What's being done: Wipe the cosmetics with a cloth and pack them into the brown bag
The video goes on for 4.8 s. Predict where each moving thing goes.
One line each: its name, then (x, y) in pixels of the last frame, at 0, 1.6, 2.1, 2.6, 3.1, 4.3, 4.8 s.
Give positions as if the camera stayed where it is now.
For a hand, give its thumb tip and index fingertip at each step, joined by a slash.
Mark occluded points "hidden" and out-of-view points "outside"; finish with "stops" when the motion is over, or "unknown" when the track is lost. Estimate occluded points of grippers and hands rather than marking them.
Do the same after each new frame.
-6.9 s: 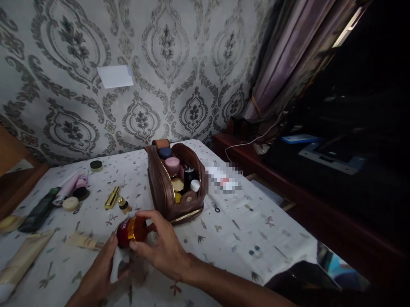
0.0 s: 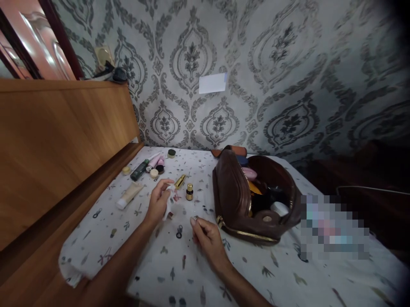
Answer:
white wiping cloth: (170, 198) hidden hidden (193, 218) (198, 208) hidden (185, 218)
pink cosmetic tube: (153, 162) (172, 220) (174, 247) (174, 232) (180, 232) (188, 215) (178, 215)
right hand: (190, 218)/(196, 239) (204, 220)/(192, 211) (195, 216)/(182, 229) (202, 222)/(187, 220) (210, 214)/(193, 218) (237, 213)/(225, 202) (257, 268)/(241, 235)

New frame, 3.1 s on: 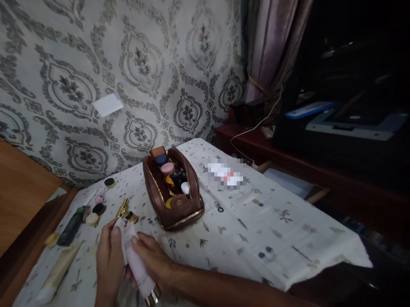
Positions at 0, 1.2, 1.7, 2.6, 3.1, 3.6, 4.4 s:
white wiping cloth: (120, 235) hidden (108, 257) (146, 241) stops
pink cosmetic tube: (138, 263) (134, 241) (125, 249) (176, 160) (155, 154) (153, 161) (154, 167)
right hand: (126, 236)/(122, 247) (137, 221)/(135, 215) (140, 269)/(130, 245) (195, 137)/(196, 160) (156, 141)/(159, 150) (155, 158)/(154, 161) (160, 158)/(153, 164)

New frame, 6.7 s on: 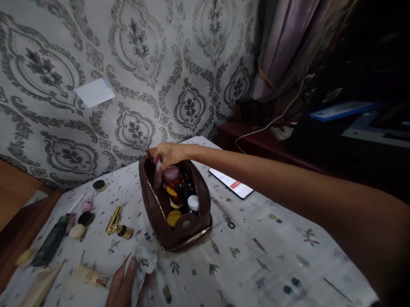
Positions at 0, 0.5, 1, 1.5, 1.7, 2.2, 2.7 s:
white wiping cloth: hidden (142, 265) (133, 277) outside outside outside (64, 287)
right hand: (162, 169)/(156, 166) (161, 171)/(151, 161) (151, 170)/(159, 178) outside outside outside outside

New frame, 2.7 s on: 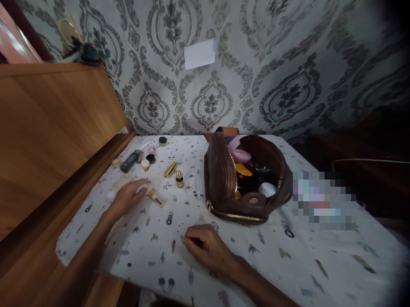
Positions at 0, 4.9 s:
white wiping cloth: (142, 189) (161, 227)
dark green bottle: (130, 160) (171, 230)
left hand: (146, 189)/(150, 184) (166, 225)/(169, 223)
right hand: (182, 238)/(197, 249) (223, 218)/(211, 194)

